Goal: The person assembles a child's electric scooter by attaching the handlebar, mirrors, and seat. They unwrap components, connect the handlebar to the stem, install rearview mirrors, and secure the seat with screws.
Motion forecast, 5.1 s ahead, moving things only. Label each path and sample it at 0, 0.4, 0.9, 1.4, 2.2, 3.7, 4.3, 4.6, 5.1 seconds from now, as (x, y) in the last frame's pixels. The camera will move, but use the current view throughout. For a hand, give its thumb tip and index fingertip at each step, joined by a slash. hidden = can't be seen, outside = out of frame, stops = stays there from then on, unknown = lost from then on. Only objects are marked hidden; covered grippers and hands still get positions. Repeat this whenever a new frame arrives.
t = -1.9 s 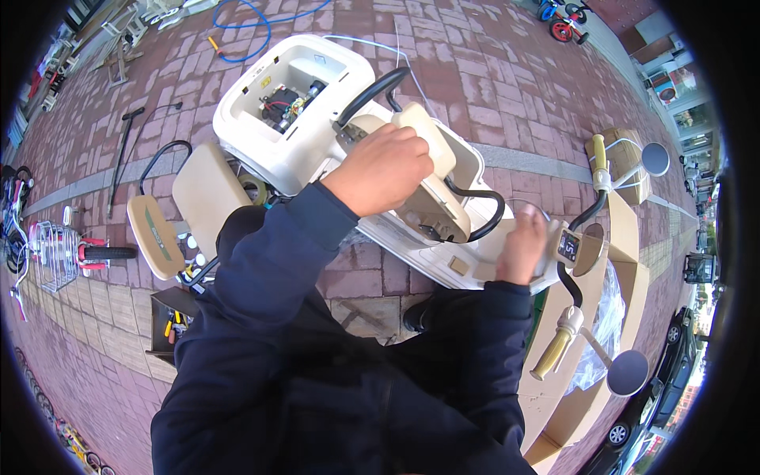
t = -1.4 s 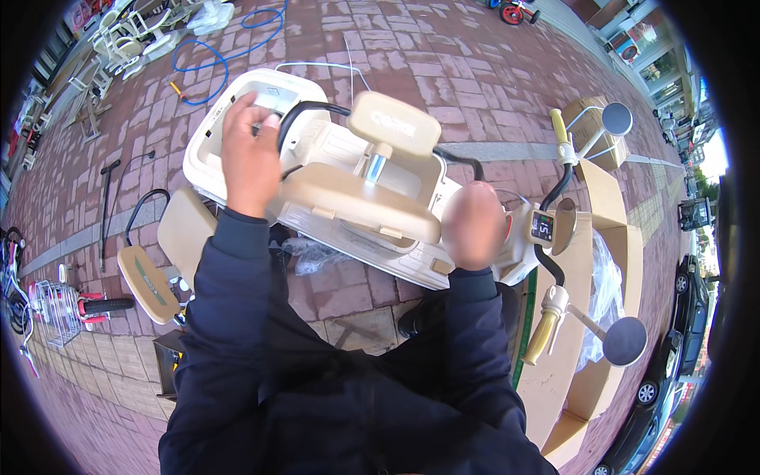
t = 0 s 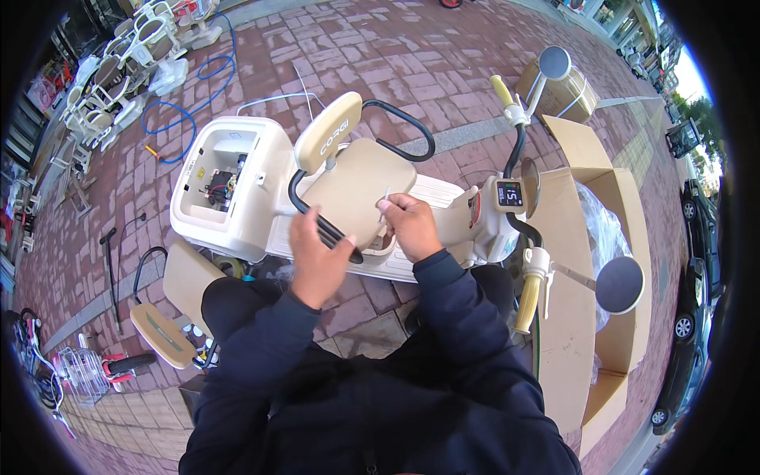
beige seat with backrest and black armrests: (351, 180) (358, 184) (362, 184) stops
metal hinge pin: (385, 205) (438, 217) (418, 236) (401, 243) hidden hidden hidden hidden hidden
left hand: (341, 232)/(310, 208) (331, 155)/(322, 158) (327, 167)/(319, 175) (335, 169)/(324, 174) (331, 194)/(326, 182) stops
right hand: (383, 204)/(379, 211) (433, 214)/(425, 223) (422, 224)/(415, 231) (398, 244)/(394, 247) (385, 253)/(387, 256) (392, 248)/(386, 258) (392, 250)/(394, 259) (393, 244)/(392, 255) (395, 245)/(397, 250)

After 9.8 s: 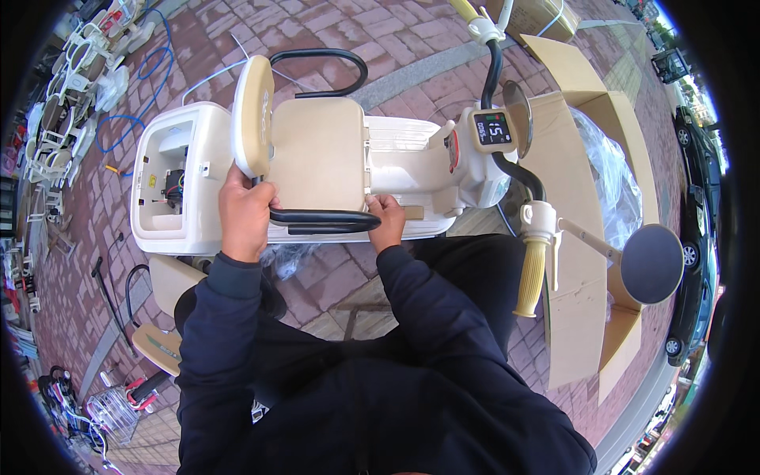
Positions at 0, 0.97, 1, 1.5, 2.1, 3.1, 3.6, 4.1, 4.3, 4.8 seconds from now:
left hand: (271, 184)/(266, 157) (277, 191)/(276, 165) (274, 191)/(273, 166) (274, 187)/(271, 158) (277, 188)/(263, 163) (409, 234)/(369, 202) (409, 227)/(370, 199) stops
right hand: (369, 196)/(370, 204) (368, 199)/(367, 205) (368, 199)/(368, 205) (368, 197)/(370, 203) (375, 189)/(372, 185) (377, 159)/(376, 164) (376, 161)/(372, 160) (374, 162)/(372, 163) stops

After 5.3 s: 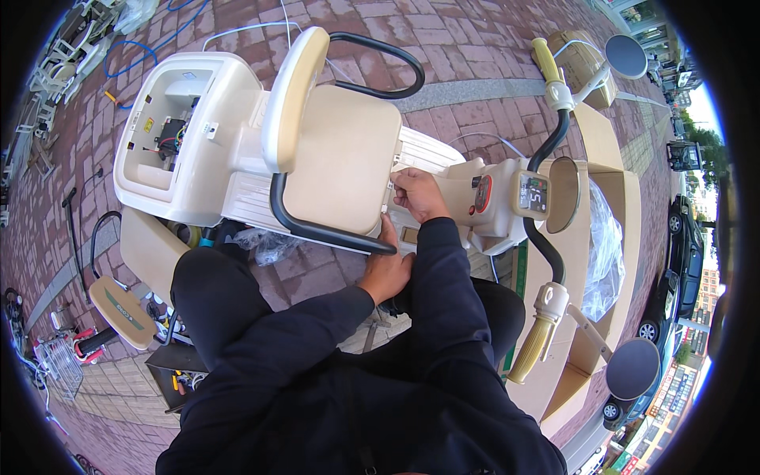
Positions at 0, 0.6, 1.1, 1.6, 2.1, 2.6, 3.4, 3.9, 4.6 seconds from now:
right hand: (392, 174)/(394, 180) (393, 176)/(395, 181) (393, 176)/(394, 182) (392, 175)/(394, 181) (393, 175)/(395, 180) (393, 175)/(395, 180) (413, 164)/(404, 173) (410, 167)/(396, 181) (406, 166)/(395, 175)

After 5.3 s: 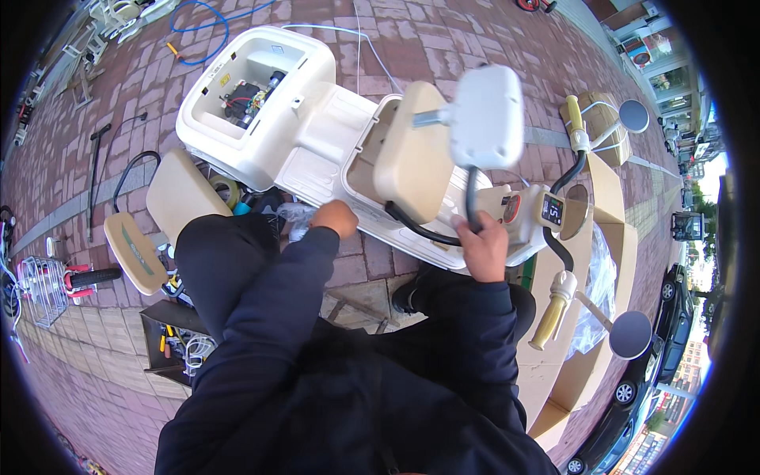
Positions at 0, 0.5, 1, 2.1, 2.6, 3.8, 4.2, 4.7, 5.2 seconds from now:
beige seat with backrest and black armrests: (430, 154) (492, 180) (486, 184) (453, 155) (418, 139) stops
metal hinge pin: hidden hidden hidden (373, 111) (371, 201) (457, 158) (457, 149) (455, 147) (450, 148)
left hand: (347, 215)/(342, 218) (396, 172)/(395, 172) (386, 211)/(386, 210) (376, 97)/(374, 99) (376, 196)/(376, 185) (423, 101)/(400, 92) (424, 109)/(409, 91) stops
right hand: (456, 219)/(470, 235) (494, 251)/(490, 258) (492, 255)/(487, 258) (468, 237)/(469, 237) (395, 193)/(404, 189) (474, 152)/(470, 153) (467, 137)/(463, 140) (458, 138)/(455, 140) (454, 137)/(452, 139)

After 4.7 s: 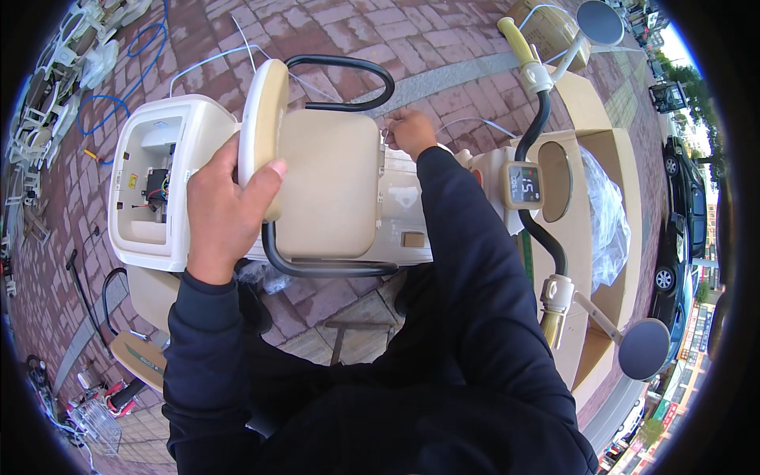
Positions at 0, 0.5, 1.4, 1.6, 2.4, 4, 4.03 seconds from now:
left hand: (278, 163)/(261, 133) (278, 161)/(263, 131) (280, 185)/(250, 171) (280, 184)/(249, 173) (282, 183)/(252, 173) (322, 214)/(294, 197) (321, 214)/(294, 197)
right hand: (386, 121)/(383, 124) (381, 122)/(382, 123) (386, 139)/(389, 146) (389, 138)/(391, 141) (387, 149)/(390, 149) (383, 176)/(387, 140) (383, 176)/(387, 141)

